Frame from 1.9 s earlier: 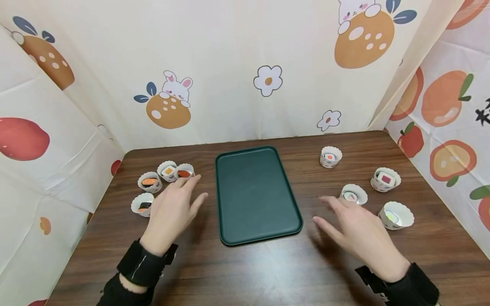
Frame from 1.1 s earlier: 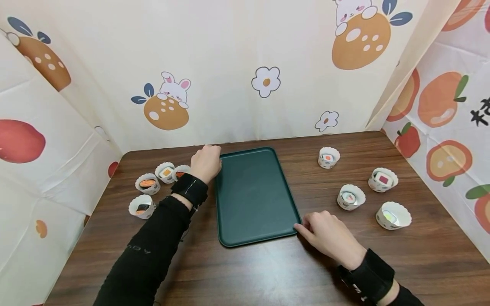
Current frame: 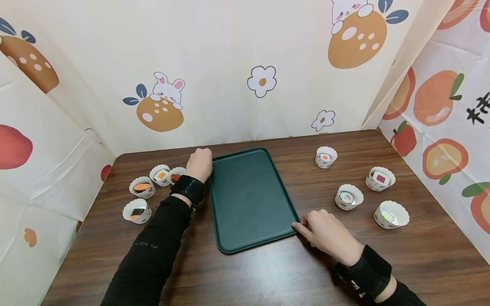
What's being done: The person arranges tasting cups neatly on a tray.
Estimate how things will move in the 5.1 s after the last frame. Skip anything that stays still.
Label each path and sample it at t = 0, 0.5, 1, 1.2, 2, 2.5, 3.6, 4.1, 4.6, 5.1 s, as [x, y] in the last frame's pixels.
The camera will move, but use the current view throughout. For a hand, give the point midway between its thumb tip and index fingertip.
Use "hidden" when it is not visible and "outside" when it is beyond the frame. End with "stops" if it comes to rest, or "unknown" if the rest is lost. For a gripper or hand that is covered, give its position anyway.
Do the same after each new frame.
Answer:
left hand: [208, 160] [204, 165] [200, 171] [199, 174] [190, 187] [187, 192] [188, 193] [190, 204] [191, 214] [195, 218]
right hand: [301, 233] [308, 223] [312, 210] [313, 206] [307, 188] [301, 182] [301, 206] [301, 191] [299, 185] [301, 182]

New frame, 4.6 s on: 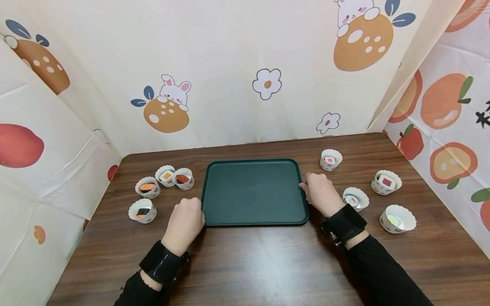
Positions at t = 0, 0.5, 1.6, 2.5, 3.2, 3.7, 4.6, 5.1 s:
white paper cup with red roe sushi: [184, 178] [184, 178] [184, 178] [184, 178] [186, 177] [186, 177] [190, 175] [208, 176]
left hand: [196, 215] [200, 219] [204, 222] [180, 177] [184, 173] [185, 172] [188, 170] [209, 173]

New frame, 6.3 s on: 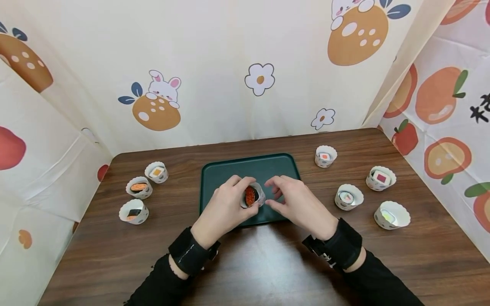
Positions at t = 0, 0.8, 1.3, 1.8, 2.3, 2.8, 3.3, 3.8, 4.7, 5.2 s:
white paper cup with red roe sushi: [253, 196] [257, 195] [259, 195] [263, 195] [266, 195] [268, 196] [269, 197] [268, 197] [242, 177] [223, 171]
left hand: [257, 195] [259, 197] [255, 192] [257, 193] [257, 196] [259, 199] [261, 200] [247, 192] [191, 167] [184, 163]
right hand: [267, 197] [264, 196] [263, 197] [264, 197] [263, 198] [267, 198] [267, 200] [267, 199] [238, 179] [218, 173]

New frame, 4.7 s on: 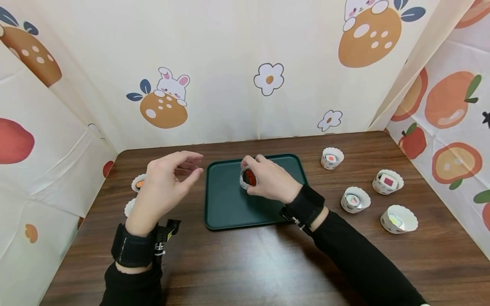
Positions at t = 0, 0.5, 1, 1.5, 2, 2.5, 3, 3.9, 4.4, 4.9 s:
white paper cup with red roe sushi: [250, 178] [230, 171] [222, 168] stops
left hand: [200, 166] [193, 162] [192, 162] [194, 163] [195, 164] [196, 164] [201, 167] [216, 174] [221, 176] [210, 173]
right hand: [245, 179] [224, 172] [217, 168] [219, 164] [220, 163] [223, 164] [230, 165] [247, 181] [257, 192] [260, 196]

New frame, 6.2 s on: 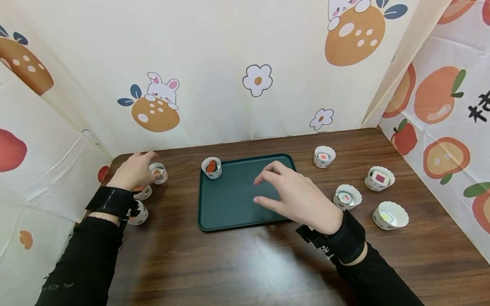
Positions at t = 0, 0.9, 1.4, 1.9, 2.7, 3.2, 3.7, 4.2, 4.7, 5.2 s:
white paper cup with yellow-centred square sushi: [158, 173] [158, 174] [157, 174] [158, 174] [167, 170] [174, 170] [183, 172] [199, 179] [219, 185] [232, 188]
left hand: [156, 167] [156, 170] [156, 171] [158, 170] [169, 168] [175, 169] [185, 172] [200, 178] [222, 184] [236, 188]

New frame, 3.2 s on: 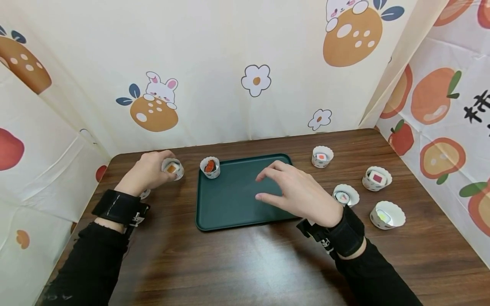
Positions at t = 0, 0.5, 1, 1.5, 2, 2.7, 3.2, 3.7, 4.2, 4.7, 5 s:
white paper cup with yellow-centred square sushi: [172, 169] [182, 171] [197, 178] [218, 184] [231, 187] [241, 192] [242, 192] [243, 190] [245, 187] [248, 186] [249, 186]
left hand: [173, 168] [184, 171] [199, 177] [220, 183] [234, 187] [244, 192] [246, 192] [245, 190] [240, 187] stops
right hand: [258, 192] [260, 190] [259, 189] [257, 189] [254, 189] [250, 192] stops

